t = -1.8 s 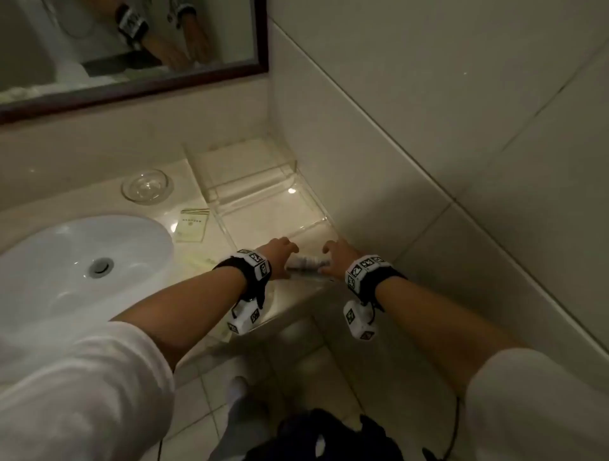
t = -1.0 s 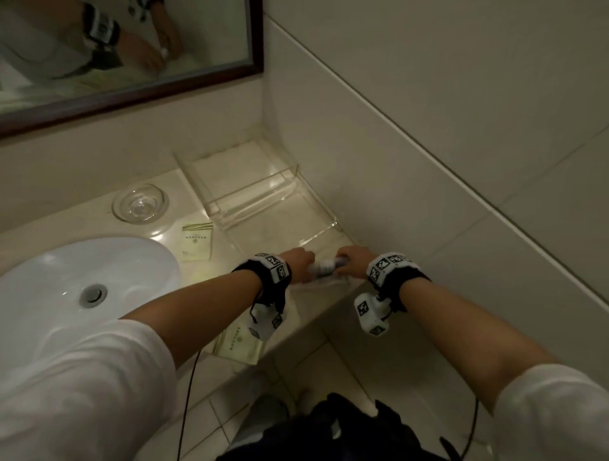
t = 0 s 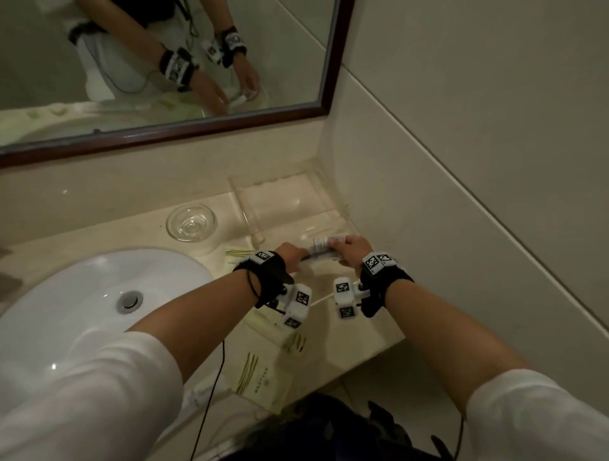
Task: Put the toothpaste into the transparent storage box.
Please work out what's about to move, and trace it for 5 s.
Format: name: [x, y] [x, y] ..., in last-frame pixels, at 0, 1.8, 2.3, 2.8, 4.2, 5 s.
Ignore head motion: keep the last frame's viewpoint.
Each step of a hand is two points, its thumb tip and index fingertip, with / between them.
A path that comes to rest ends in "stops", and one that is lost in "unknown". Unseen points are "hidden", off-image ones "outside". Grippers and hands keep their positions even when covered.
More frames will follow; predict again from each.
right hand: [328, 241]/[330, 248] [340, 242]/[343, 232] [337, 245]/[339, 230] [339, 245]/[339, 236] [351, 238]/[343, 228] [338, 236]/[338, 226]

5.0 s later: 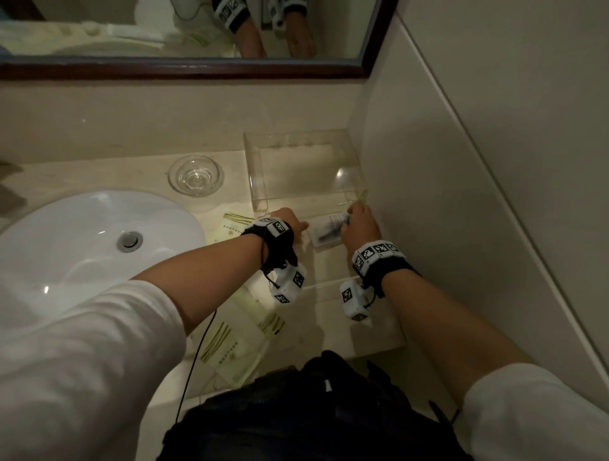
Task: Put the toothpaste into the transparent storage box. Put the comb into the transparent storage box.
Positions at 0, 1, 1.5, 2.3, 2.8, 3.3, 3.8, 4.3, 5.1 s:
clear packet of small toothpaste tubes: [329, 230] [351, 223] stops
small pale yellow striped sachet: [233, 227] [227, 232] [225, 232] [233, 216] [286, 233] [289, 238] [289, 237] [291, 237] [288, 244]
left hand: [308, 225]/[296, 236] [215, 241]/[198, 237] [226, 246]/[210, 233] [215, 215]/[213, 211] [266, 223]/[263, 220] [267, 226]/[268, 225] [266, 228]/[262, 222] [270, 225]/[265, 225] [242, 214]/[236, 211]
right hand: [347, 222]/[349, 211] [232, 233]/[234, 210] [235, 232]/[224, 204] [239, 215]/[243, 206] [300, 218]/[303, 220] [304, 224]/[303, 224] [307, 222]/[309, 223] [307, 220]/[308, 220] [274, 209]/[275, 205]

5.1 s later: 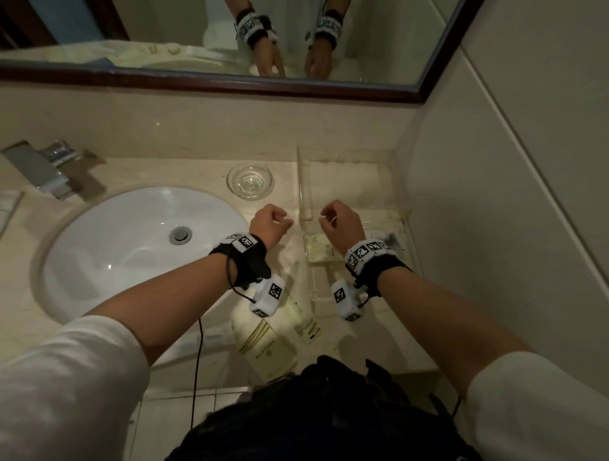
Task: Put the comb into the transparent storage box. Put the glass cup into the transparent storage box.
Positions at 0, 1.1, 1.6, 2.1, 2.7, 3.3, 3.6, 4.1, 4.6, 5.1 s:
clear glass cup: [249, 182] [249, 179] [249, 180] [252, 178] [334, 161] [357, 171] stops
left hand: [292, 219]/[286, 216] [241, 189]/[237, 187] [238, 192]/[240, 187] [245, 183]/[242, 184] [328, 167]/[318, 153] [347, 184]/[340, 162] [348, 180]/[338, 160] [343, 175]/[337, 166] stops
right hand: [322, 218]/[323, 214] [263, 188]/[267, 194] [259, 189]/[255, 198] [263, 195]/[261, 196] [347, 175]/[342, 177] [368, 179]/[359, 186] [367, 175]/[360, 184] [367, 172]/[361, 182] [368, 172]/[360, 184] [376, 169]/[364, 184]

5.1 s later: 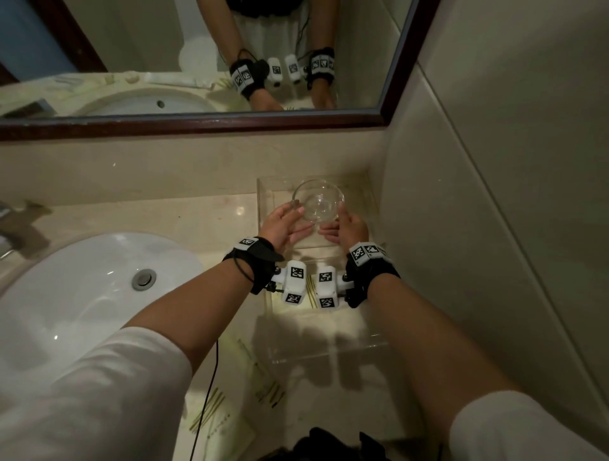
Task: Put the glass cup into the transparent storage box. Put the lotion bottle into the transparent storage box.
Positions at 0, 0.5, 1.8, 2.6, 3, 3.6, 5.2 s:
long pale yellow comb packet: [258, 372] [258, 372] [246, 359] [246, 358] [258, 356] [305, 324] [319, 318]
left hand: [305, 211]/[301, 205] [270, 231]/[275, 227] [219, 333]/[220, 319] [225, 321]/[226, 315] [227, 319]/[223, 320] [260, 311]/[266, 312] [275, 306]/[284, 307]
right hand: [341, 202]/[329, 219] [341, 219]/[341, 227] [263, 402]/[288, 396] [271, 405]/[273, 405] [295, 389]/[290, 391] [350, 332]/[351, 342] [358, 311]/[357, 322]

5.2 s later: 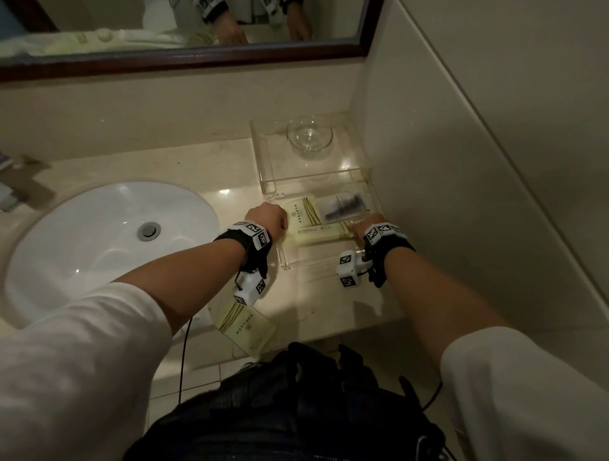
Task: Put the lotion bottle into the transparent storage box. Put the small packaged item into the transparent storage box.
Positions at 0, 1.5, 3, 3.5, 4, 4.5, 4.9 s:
long pale yellow comb packet: [320, 234] [304, 239] stops
wide pale yellow striped sachet: [246, 327] [246, 327] [248, 324] [258, 292] [280, 241] [292, 220] [294, 214]
left hand: [280, 227]/[288, 228] [269, 226]/[263, 226] [236, 315]/[239, 294] [246, 285]/[241, 279] [265, 236]/[263, 235] [277, 215]/[271, 219] [273, 206]/[270, 206]
right hand: [352, 224]/[353, 233] [339, 221]/[347, 224] [262, 326]/[270, 315] [274, 286]/[280, 283] [297, 241]/[301, 237] [309, 219]/[315, 220] [308, 208]/[315, 208]

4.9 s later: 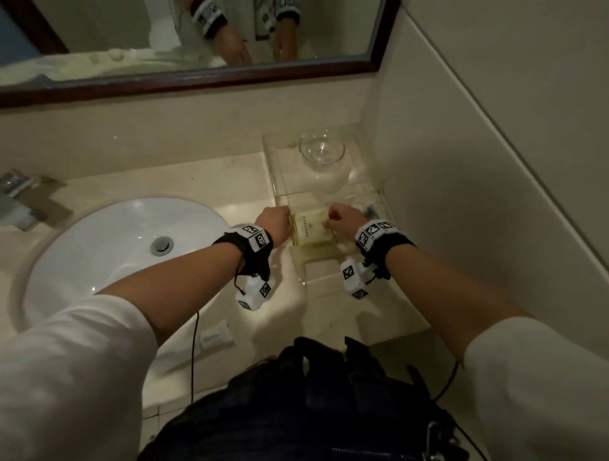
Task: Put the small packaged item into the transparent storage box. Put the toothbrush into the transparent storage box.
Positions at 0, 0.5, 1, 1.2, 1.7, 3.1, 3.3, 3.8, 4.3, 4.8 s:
wide pale yellow striped sachet: [309, 227] [315, 226] [316, 229] [317, 230] [320, 233] [316, 229] [310, 229] stops
left hand: [288, 220]/[285, 220] [290, 225]/[289, 220] [286, 226]/[303, 211] [290, 227]/[306, 223] [310, 242]/[314, 223] [303, 238]/[302, 241] [296, 242]/[300, 237] [197, 282]/[194, 276] [138, 375]/[127, 359] [132, 382]/[125, 367]
right hand: [323, 221]/[330, 221] [328, 221]/[332, 220] [329, 224]/[333, 220] [329, 223]/[332, 218] [322, 242]/[322, 225] [333, 252]/[331, 245] [321, 250]/[323, 240] [233, 300]/[236, 290] [204, 341]/[214, 316] [207, 341]/[216, 323]

